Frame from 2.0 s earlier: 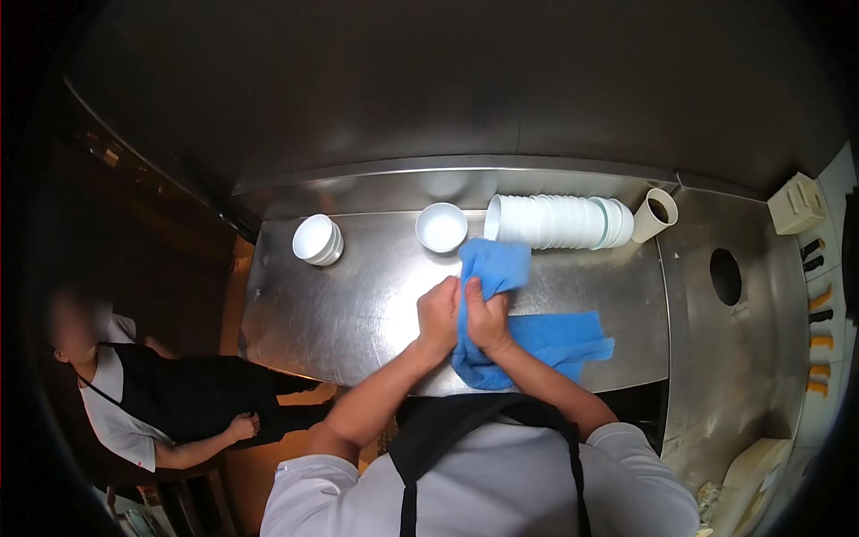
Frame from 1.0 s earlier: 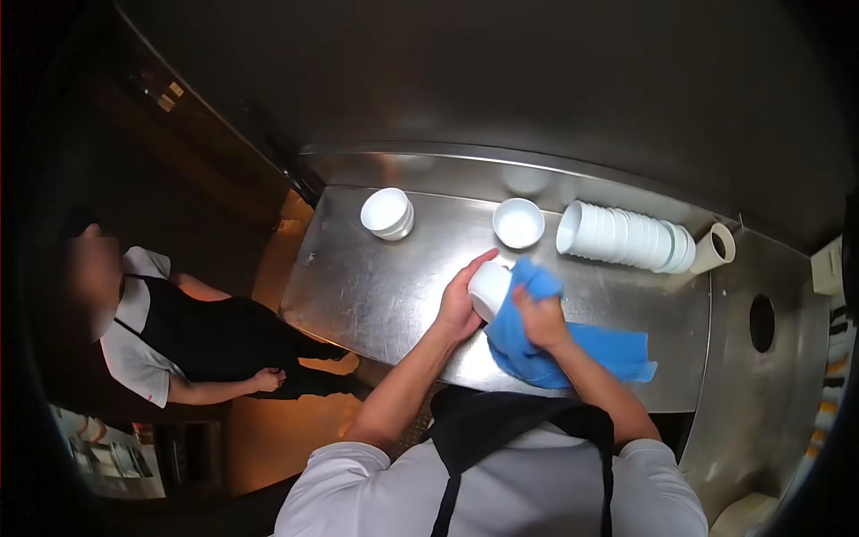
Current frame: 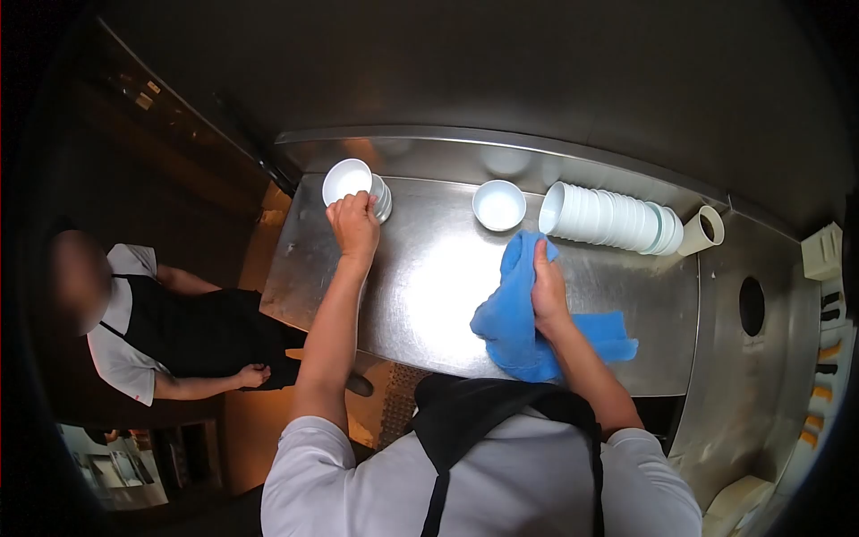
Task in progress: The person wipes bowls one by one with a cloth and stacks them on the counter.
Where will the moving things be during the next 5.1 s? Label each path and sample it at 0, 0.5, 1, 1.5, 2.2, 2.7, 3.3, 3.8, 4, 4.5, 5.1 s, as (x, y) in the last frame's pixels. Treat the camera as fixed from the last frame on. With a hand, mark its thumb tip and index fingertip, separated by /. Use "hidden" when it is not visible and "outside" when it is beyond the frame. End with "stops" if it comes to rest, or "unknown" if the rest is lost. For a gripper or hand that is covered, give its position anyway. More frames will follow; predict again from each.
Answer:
blue cloth: (518, 315) (533, 318) (533, 320) (533, 317) (515, 298) (519, 316) (546, 321) (532, 309) (513, 316) (533, 318) (545, 327)
small white bowl: (499, 205) (499, 205) (488, 224) (520, 257) (480, 260) (476, 277) (517, 269) (513, 252) (418, 183) (359, 189) (359, 189)
small white bowl: (554, 209) (554, 209) (554, 209) (554, 209) (554, 209) (554, 209) (554, 209) (554, 209) (554, 209) (554, 209) (529, 204)
left hand: (373, 198)/(369, 201) (502, 246)/(500, 221) (507, 250)/(503, 250) (505, 269)/(517, 278) (464, 238)/(493, 235) (469, 248)/(499, 256) (483, 260)/(507, 254) (512, 287)/(517, 281) (426, 225)/(429, 220) (430, 199)/(420, 175) (517, 220)/(521, 221)
right hand: (545, 240)/(515, 254) (576, 249)/(537, 259) (583, 261)/(548, 263) (540, 247)/(519, 260) (472, 296)/(474, 279) (472, 313)/(479, 306) (563, 243)/(557, 243) (542, 231)/(512, 242) (517, 247)/(497, 259) (553, 255)/(525, 267) (585, 274)/(563, 276)

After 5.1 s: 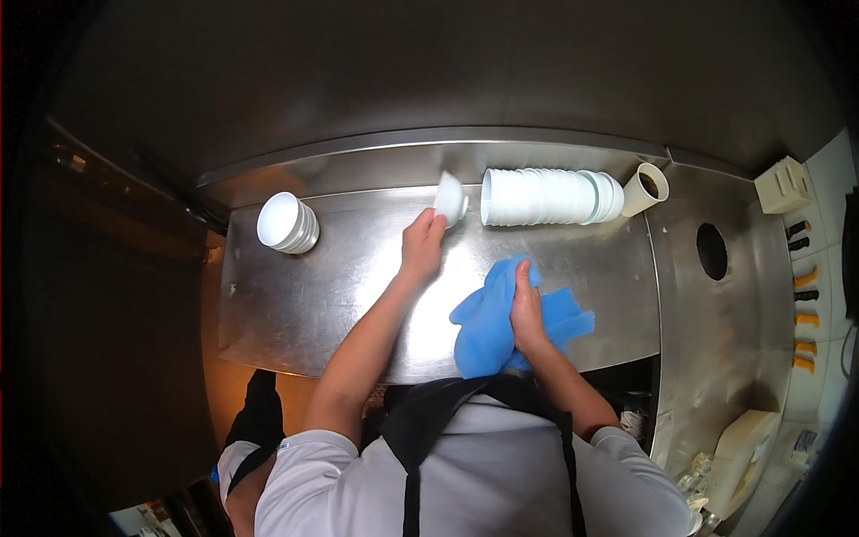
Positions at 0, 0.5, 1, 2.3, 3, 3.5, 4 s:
blue cloth: (493, 322) (473, 319) (459, 317) (468, 311) (497, 313) (475, 300) (456, 312)
small white bowl: (451, 200) (433, 271) (420, 270) (267, 216) (276, 220) stops
small white bowl: (490, 197) (490, 197) (490, 197) (490, 197) (490, 197) (441, 264) (421, 271)
left hand: (442, 219)/(447, 219) (391, 244)/(414, 245) (409, 251)/(425, 246) (287, 229)/(285, 227) (491, 217)/(492, 209) (443, 269)/(447, 281) (407, 253)/(428, 247)
right hand: (523, 262)/(501, 266) (473, 239)/(453, 246) (424, 322)/(424, 310) (471, 252)/(461, 246) (520, 258)/(499, 259) (456, 256)/(451, 253) (414, 317)/(417, 289)

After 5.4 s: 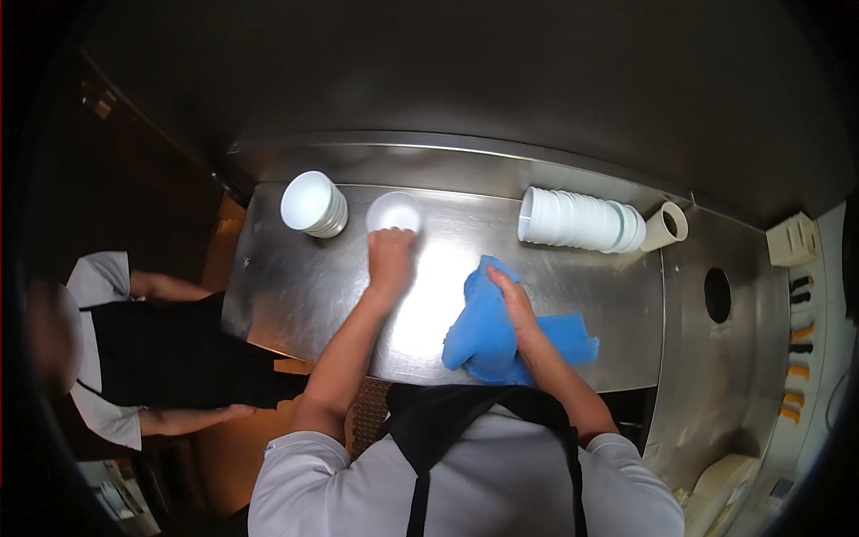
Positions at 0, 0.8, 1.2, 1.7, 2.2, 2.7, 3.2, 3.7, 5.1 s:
blue cloth: (489, 329) (514, 324) (497, 332) (483, 313) (500, 322) (491, 324) (509, 329) (517, 330) (526, 314)
small white bowl: (393, 216) (376, 209) (376, 209) (376, 209) (376, 209) (376, 209) hidden hidden hidden
small white bowl: (529, 215) (511, 233) (466, 269) (459, 267) (479, 264) (412, 204) (379, 208) stops
small white bowl: hidden (540, 214) (540, 214) (540, 214) (540, 214) (540, 214) (540, 214) (537, 211) (491, 268)
left hand: (413, 247)/(412, 241) (505, 239)/(499, 250) (431, 237)/(437, 226) (450, 235)/(478, 245) (446, 245)/(477, 246) (429, 239)/(430, 233) (425, 212)/(414, 191) (530, 222)/(534, 224) (462, 265)/(477, 257)
right hand: (491, 268)/(478, 284) (533, 283)/(526, 272) (494, 265)/(489, 248) (448, 304)/(458, 280) (515, 253)/(506, 253) (493, 263)/(485, 265) (532, 272)/(517, 273) (560, 280)/(536, 278) (537, 244)/(515, 245)

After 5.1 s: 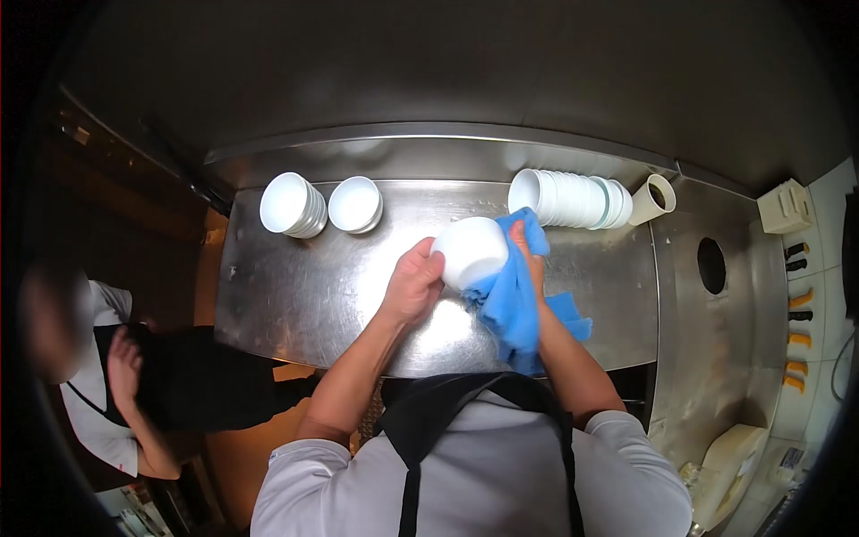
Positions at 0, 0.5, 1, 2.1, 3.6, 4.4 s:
blue cloth: (513, 298) (482, 316) (489, 315) (491, 315) (488, 292) (519, 315)
small white bowl: (470, 254) (460, 228) (354, 197) (348, 201) hidden hidden
small white bowl: (525, 196) (525, 196) (525, 196) (462, 257) (355, 189) (349, 200)
left hand: (440, 253)/(457, 243) (457, 270)/(452, 263) (377, 217)/(373, 204) (431, 235)/(448, 228) (378, 209)/(377, 201) (531, 221)/(532, 216)
right hand: (518, 225)/(495, 228) (477, 239)/(454, 247) (505, 247)/(479, 269) (488, 262)/(481, 245) (502, 238)/(501, 229) (533, 297)/(531, 279)

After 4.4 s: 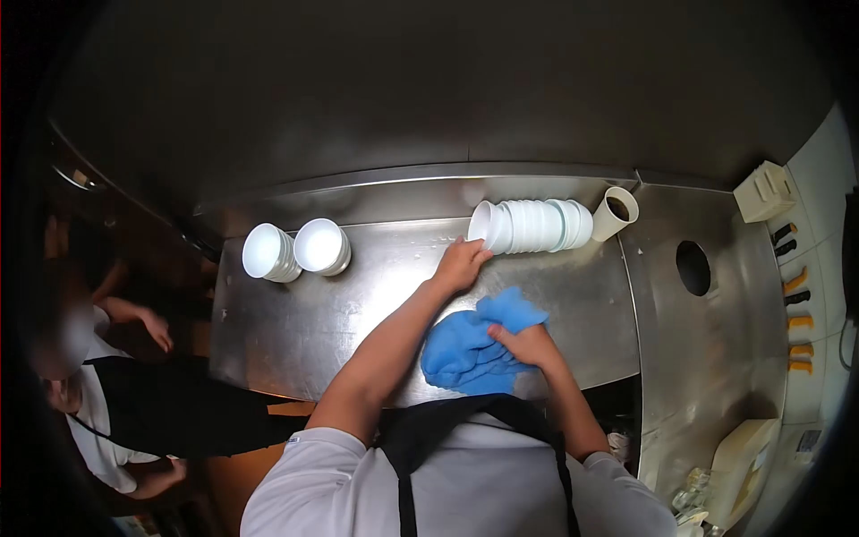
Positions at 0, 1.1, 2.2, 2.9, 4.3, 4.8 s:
blue cloth: (476, 346) (449, 347) (473, 338) (438, 363) (428, 320) (430, 348)
small white bowl: (487, 228) (414, 308) (421, 315) (292, 269) stops
small white bowl: hidden (477, 241) (477, 241) (477, 241) hidden (411, 297)
left hand: (488, 253)/(490, 247) (391, 286)/(411, 290) (395, 316)/(411, 308) (327, 286)/(327, 285) (414, 311)/(416, 306) (391, 283)/(413, 264)
right hand: (488, 329)/(487, 311) (455, 277)/(442, 270) (469, 279)/(476, 269) (415, 326)/(433, 307) (408, 320)/(412, 310) (417, 322)/(415, 306)

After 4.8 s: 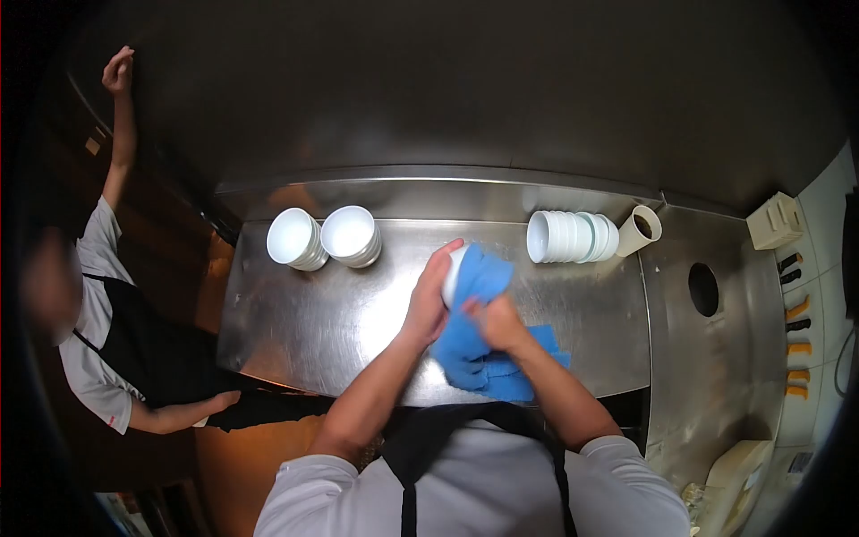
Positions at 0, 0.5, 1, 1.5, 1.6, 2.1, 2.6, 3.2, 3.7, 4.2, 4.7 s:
blue cloth: (472, 322) (477, 336) (485, 333) (502, 331) (507, 333) (525, 343) (511, 336) (478, 339) (487, 340) (453, 344) (509, 344)
small white bowl: (456, 277) (443, 283) (458, 244) (349, 223) (348, 227) (348, 227) (348, 227) (348, 227) (348, 227) (348, 227) hidden
small white bowl: (540, 236) (540, 236) (540, 236) (540, 236) (540, 236) (541, 233) (493, 312) (457, 300) (470, 288) (401, 232) (354, 220)
left hand: (445, 255)/(463, 244) (430, 256)/(453, 253) (466, 286)/(463, 276) (371, 244)/(368, 224) (399, 240)/(383, 212) (535, 248)/(536, 248) (471, 301)/(478, 317) (442, 278)/(465, 276) (455, 309)/(458, 301) (414, 274)/(418, 271) (390, 238)/(386, 217)
right hand: (464, 295)/(463, 282) (442, 323)/(450, 304) (502, 271)/(471, 280) (544, 273)/(509, 279) (554, 279)/(520, 281) (579, 302)/(550, 301) (511, 281)/(494, 282) (447, 335)/(453, 311) (506, 279)/(493, 281) (471, 281)/(452, 284) (542, 279)/(516, 295)

